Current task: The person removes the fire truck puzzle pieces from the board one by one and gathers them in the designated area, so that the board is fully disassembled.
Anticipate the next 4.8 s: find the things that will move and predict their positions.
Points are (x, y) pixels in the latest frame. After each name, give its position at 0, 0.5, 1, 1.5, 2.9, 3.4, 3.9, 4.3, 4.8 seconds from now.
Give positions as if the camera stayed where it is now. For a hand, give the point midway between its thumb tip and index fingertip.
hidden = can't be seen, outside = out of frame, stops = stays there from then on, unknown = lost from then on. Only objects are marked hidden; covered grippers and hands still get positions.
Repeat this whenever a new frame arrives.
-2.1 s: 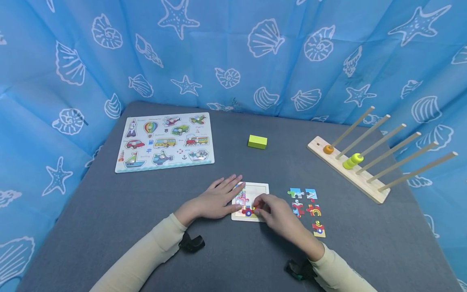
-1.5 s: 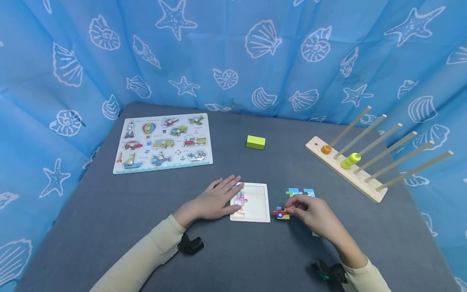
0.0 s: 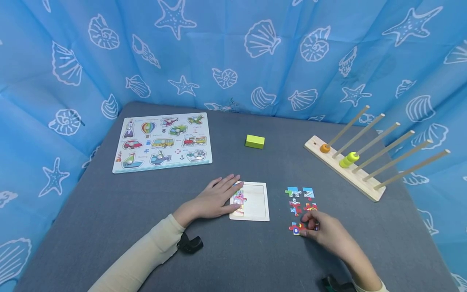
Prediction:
blue and green corner puzzle piece: hidden hidden (238, 190) (238, 190) (237, 187) (266, 184) (276, 191) stops
right hand: (306, 229) (305, 223) (267, 196) (247, 195) (247, 190) (276, 187) (287, 193) (287, 194) (296, 178)

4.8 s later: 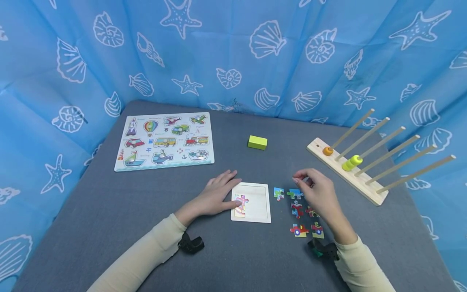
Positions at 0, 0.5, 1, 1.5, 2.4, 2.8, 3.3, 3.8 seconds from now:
puzzle piece with red truck cab: (241, 200) (241, 200) (241, 200) (242, 200) (240, 200) (273, 196) (281, 210) (280, 211)
right hand: (298, 180) (257, 200) (246, 201) (248, 200) (247, 196) (278, 191) (287, 205) (287, 209)

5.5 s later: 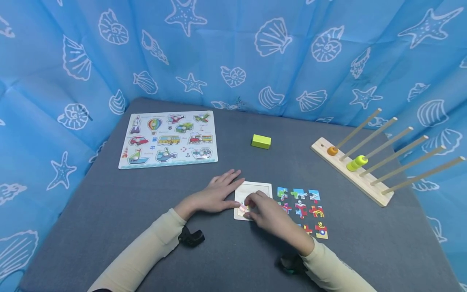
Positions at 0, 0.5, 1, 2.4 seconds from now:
yellow and red corner puzzle piece: (242, 211) (244, 210) (262, 207) (284, 228)
right hand: (249, 210) (250, 209) (271, 206) (289, 230)

